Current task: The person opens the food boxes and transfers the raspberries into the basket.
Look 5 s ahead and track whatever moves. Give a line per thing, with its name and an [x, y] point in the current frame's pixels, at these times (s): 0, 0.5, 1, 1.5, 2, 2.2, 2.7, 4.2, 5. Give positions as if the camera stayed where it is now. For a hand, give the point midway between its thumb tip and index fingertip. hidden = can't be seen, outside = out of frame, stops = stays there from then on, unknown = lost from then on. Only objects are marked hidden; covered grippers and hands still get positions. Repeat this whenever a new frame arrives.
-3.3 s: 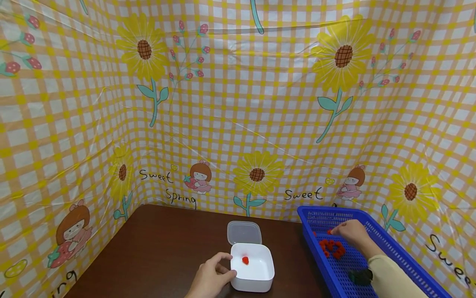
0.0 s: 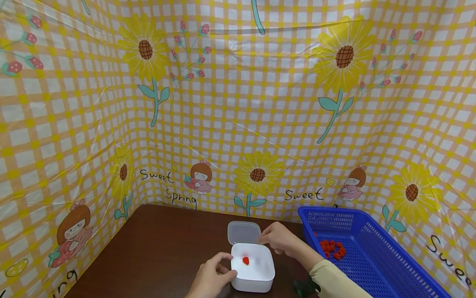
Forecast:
red raspberry: [245, 260] [245, 260] [245, 260] [240, 262] [238, 262] [238, 262] [237, 263] [244, 252] [288, 228]
right hand: [268, 241] [260, 249] [261, 258] [259, 263] [255, 264] [253, 263] [251, 263] [257, 252] [299, 226]

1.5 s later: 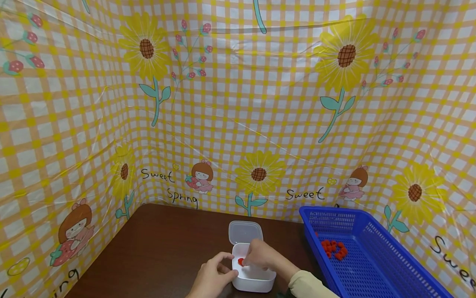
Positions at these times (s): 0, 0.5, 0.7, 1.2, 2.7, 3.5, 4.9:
red raspberry: [241, 262] [239, 262] [239, 262] [238, 263] [245, 252] [289, 228] [339, 256]
right hand: [260, 263] [256, 264] [254, 263] [252, 263] [258, 251] [301, 226] [356, 251]

